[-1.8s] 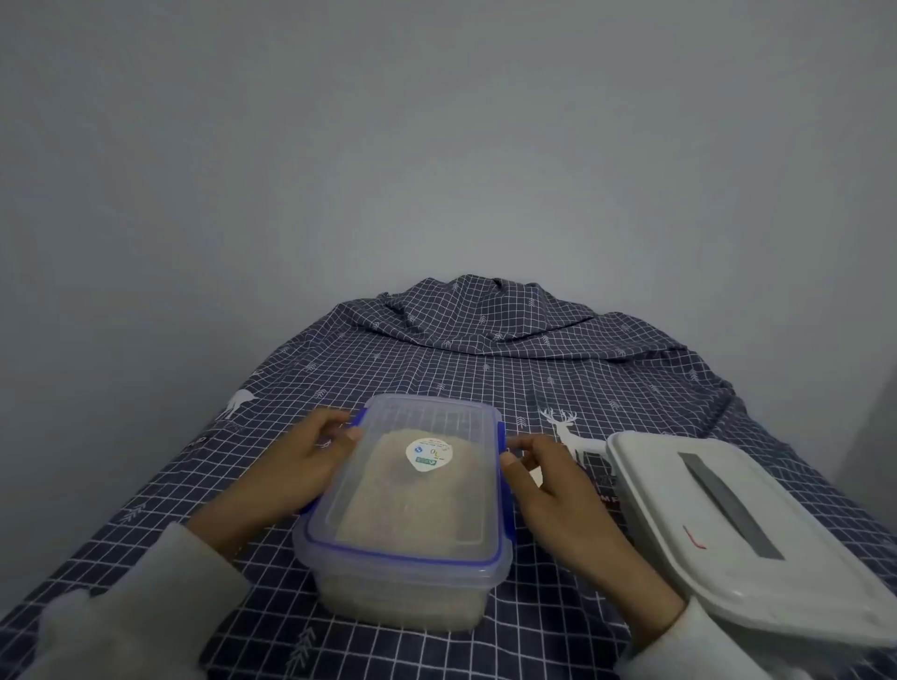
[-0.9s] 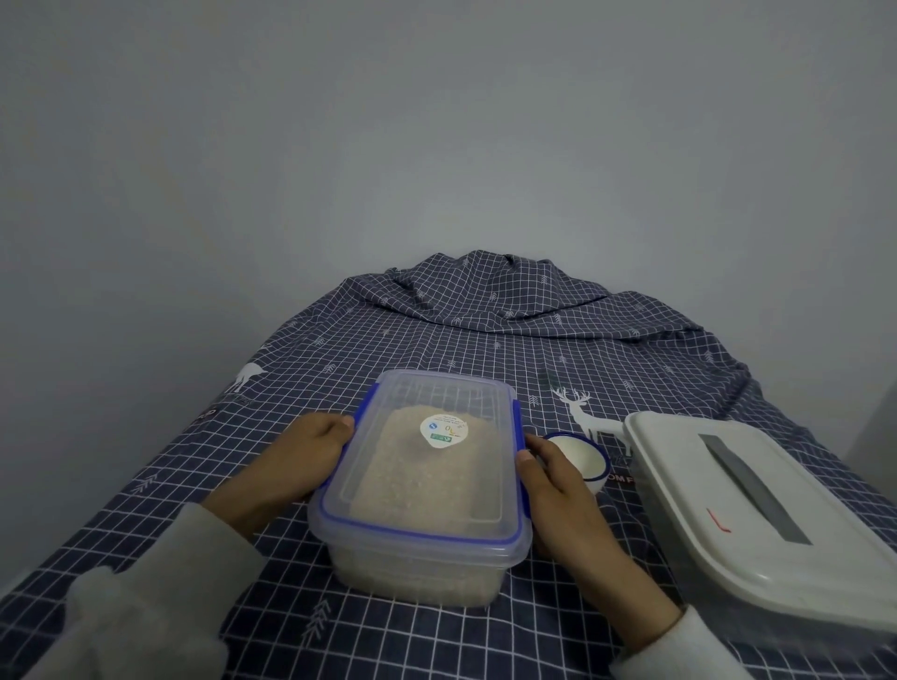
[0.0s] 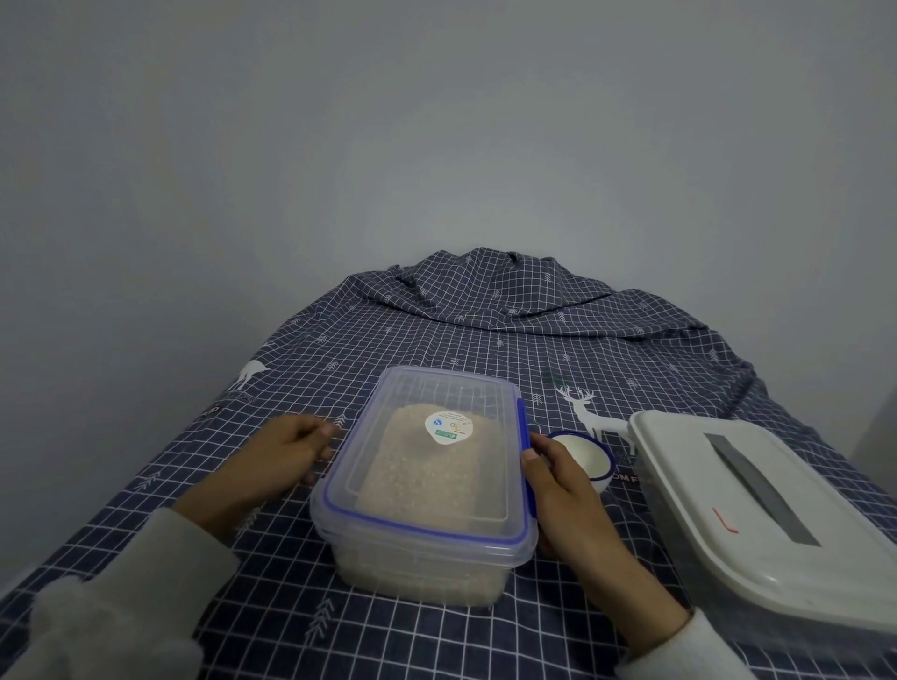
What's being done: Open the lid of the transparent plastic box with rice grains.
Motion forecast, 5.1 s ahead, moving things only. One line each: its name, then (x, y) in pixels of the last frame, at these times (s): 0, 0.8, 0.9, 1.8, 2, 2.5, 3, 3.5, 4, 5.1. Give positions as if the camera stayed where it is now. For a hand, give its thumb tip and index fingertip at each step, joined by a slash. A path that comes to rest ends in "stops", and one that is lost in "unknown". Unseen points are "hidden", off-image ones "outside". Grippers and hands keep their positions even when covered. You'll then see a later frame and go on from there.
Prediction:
clear plastic lid with blue seal and sticker: (435, 451) (435, 451) (435, 451) (435, 453) (435, 453) (423, 435) (341, 440) (162, 497) (120, 558) (159, 561)
left hand: (330, 425)/(346, 429) (388, 419)/(391, 414) (387, 419)/(391, 415) (385, 420)/(386, 420) (386, 421)/(390, 420) (371, 406)/(380, 408) (271, 413)/(296, 408) (69, 470)/(110, 463) (37, 539)/(69, 561) (84, 528)/(79, 520)
right hand: (527, 448)/(520, 428) (544, 462)/(517, 443) (541, 459)/(518, 443) (530, 458)/(533, 504) (521, 464)/(508, 482) (506, 446)/(501, 432) (421, 447)/(423, 442) (236, 507)/(240, 476) (168, 575)/(184, 514) (208, 573)/(248, 509)

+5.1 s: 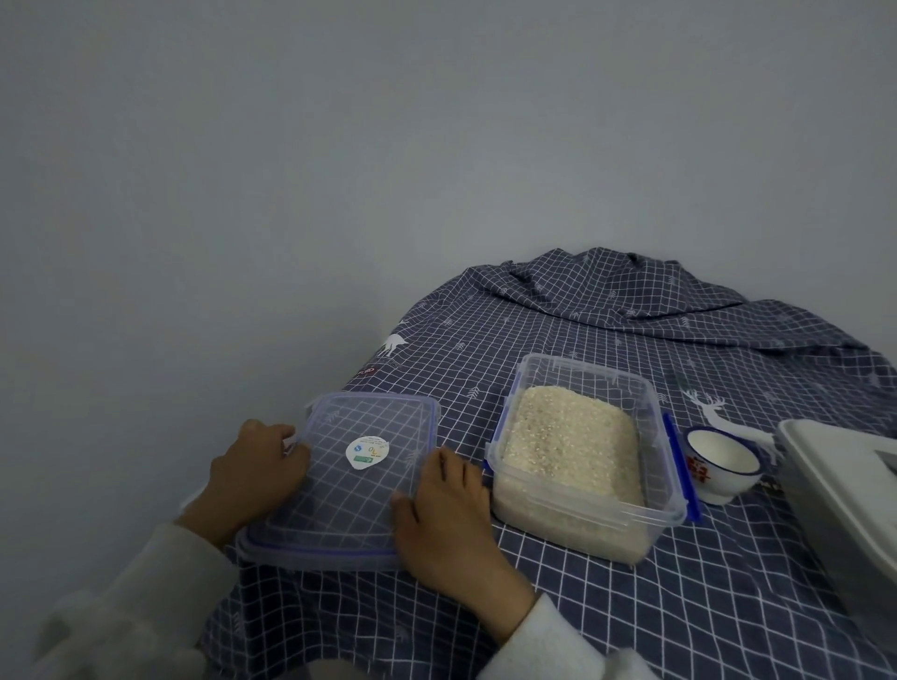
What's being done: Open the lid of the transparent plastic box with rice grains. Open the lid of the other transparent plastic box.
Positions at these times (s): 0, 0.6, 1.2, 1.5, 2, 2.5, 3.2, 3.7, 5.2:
white lid with gray handle: (855, 491) (855, 491) (855, 491) (855, 491) outside outside outside outside outside
left hand: (303, 440)/(294, 435) (452, 355)/(451, 343) (715, 381)/(696, 362) (872, 427)/(840, 406) outside/(867, 449) outside/(852, 457) outside outside outside
right hand: (400, 486)/(421, 445) (462, 437)/(468, 383) (761, 421)/(757, 365) outside outside outside outside outside outside

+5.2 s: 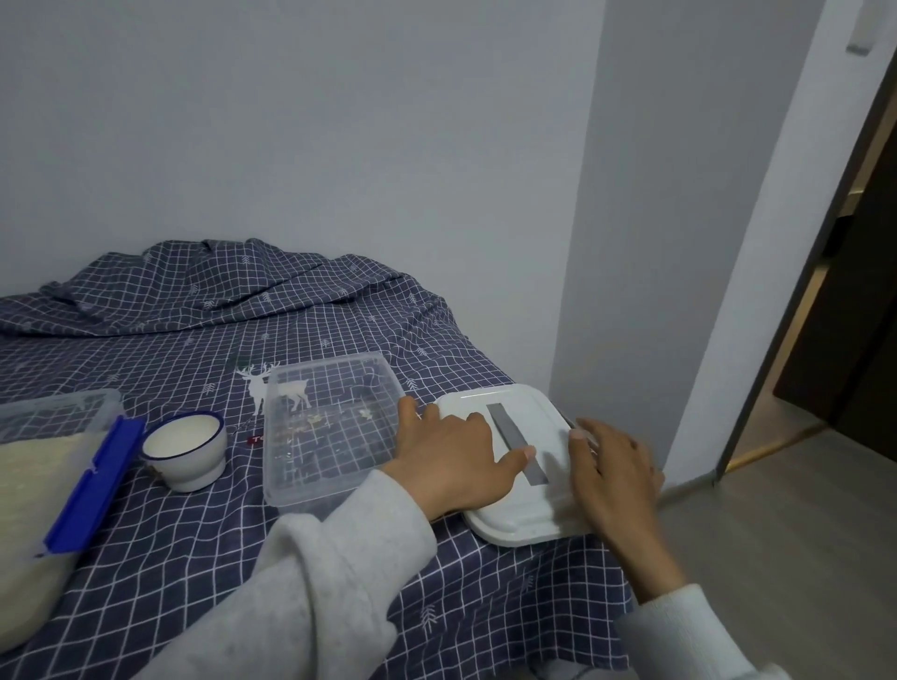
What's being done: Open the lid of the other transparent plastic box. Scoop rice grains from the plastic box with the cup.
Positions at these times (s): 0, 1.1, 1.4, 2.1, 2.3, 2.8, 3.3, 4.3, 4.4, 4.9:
white lid with gray handle: (517, 451) (449, 438) stops
small white cup with blue rim: (186, 450) (186, 450) (186, 450) (195, 444) (193, 445) (142, 399) (42, 404) (14, 456) (11, 456) outside
left hand: (533, 444)/(472, 454) (210, 380)/(216, 367) (60, 393)/(89, 382) outside outside outside outside outside stops
right hand: (578, 433)/(574, 423) (228, 386)/(246, 344) (95, 415)/(130, 354) (139, 465)/(229, 405) (133, 464)/(212, 414) (87, 432)/(157, 355) (17, 456)/(26, 354) (6, 472)/outside (1, 480)/outside outside

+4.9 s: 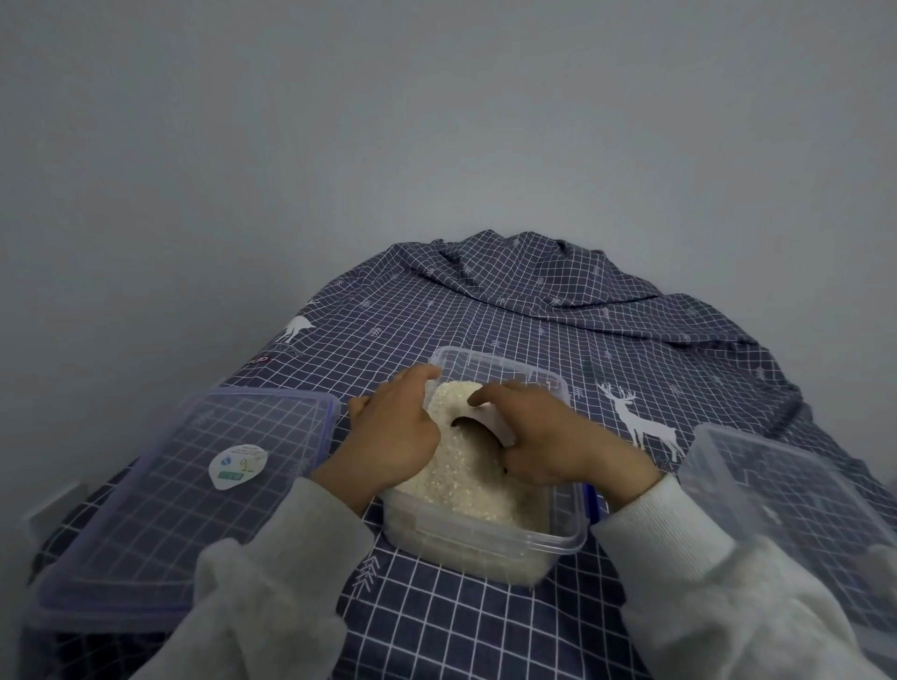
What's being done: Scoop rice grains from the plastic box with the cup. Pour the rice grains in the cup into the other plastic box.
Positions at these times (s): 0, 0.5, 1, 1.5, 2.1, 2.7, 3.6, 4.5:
small white cup with blue rim: (485, 429) (470, 459) (466, 465) (469, 455) (486, 418) (544, 396) (855, 455) outside
left hand: (419, 409)/(438, 357) (417, 410)/(440, 359) (422, 400)/(443, 358) (427, 382)/(443, 360) (437, 348)/(456, 343) (485, 339)/(507, 337) (765, 393)/(782, 413) (803, 433)/(802, 444)
right hand: (492, 454)/(469, 394) (478, 485)/(441, 425) (476, 459)/(452, 429) (495, 432)/(467, 423) (515, 410)/(493, 404) (572, 387)/(541, 380) (891, 449)/(853, 442) outside

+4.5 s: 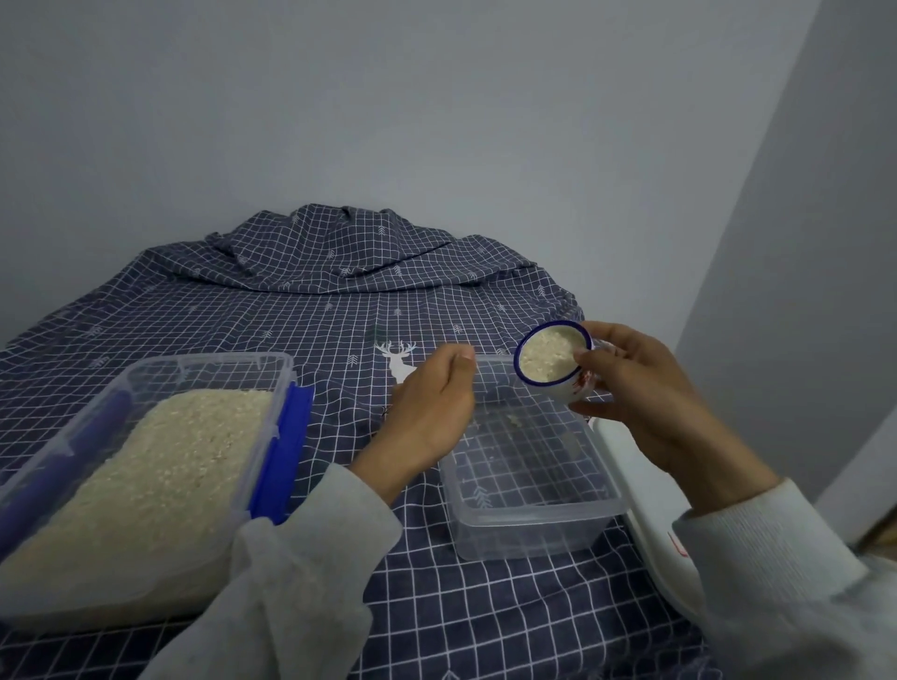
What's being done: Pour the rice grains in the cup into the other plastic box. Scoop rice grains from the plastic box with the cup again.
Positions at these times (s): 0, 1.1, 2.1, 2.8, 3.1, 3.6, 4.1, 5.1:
small white cup with blue rim: (556, 359) (560, 341) (566, 328) (545, 337) (550, 338) (419, 323) (233, 343) (156, 410)
left hand: (467, 346)/(484, 355) (465, 345)/(479, 361) (460, 336)/(477, 345) (451, 334)/(469, 345) (428, 323)/(448, 333) (262, 298)/(302, 304) (46, 335)/(107, 352) (13, 395)/(78, 406)
right hand: (576, 357)/(570, 329) (574, 338)/(579, 299) (566, 332)/(574, 287) (542, 366)/(536, 319) (561, 328)/(565, 296) (437, 311)/(440, 285) (245, 331)/(235, 302) (147, 405)/(137, 388)

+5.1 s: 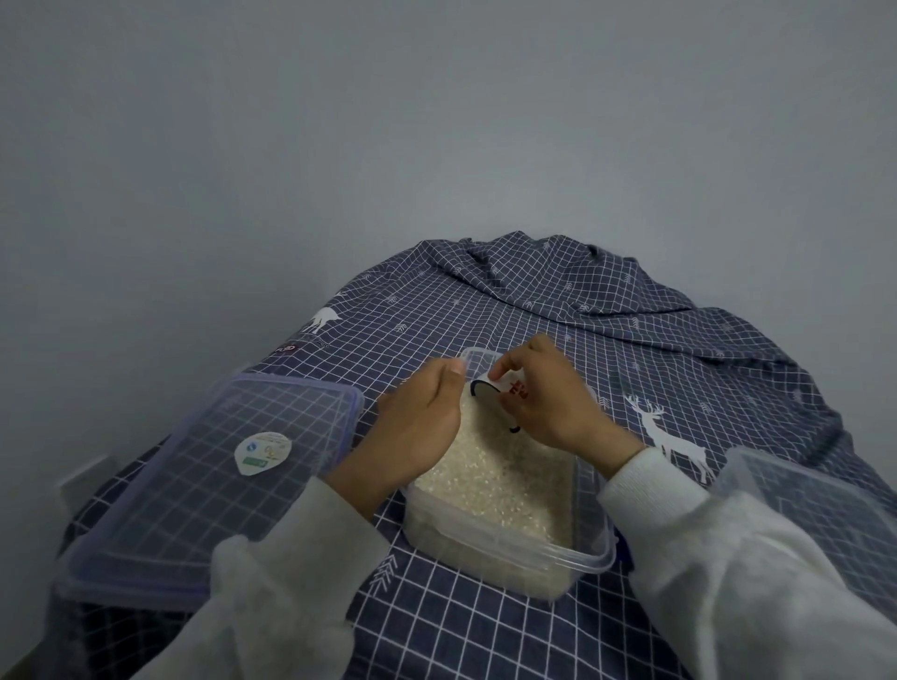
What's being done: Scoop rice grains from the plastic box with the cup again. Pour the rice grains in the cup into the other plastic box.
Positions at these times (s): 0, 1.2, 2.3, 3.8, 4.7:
small white cup with blue rim: (498, 398) (489, 474) (507, 426) (656, 404) outside
left hand: (457, 360)/(469, 379) (467, 375)/(475, 394) (468, 355)/(478, 379) (645, 329)/(638, 348) outside/(888, 459)
right hand: (492, 392)/(489, 375) (470, 470)/(469, 439) (536, 426)/(516, 414) (691, 406)/(674, 399) outside

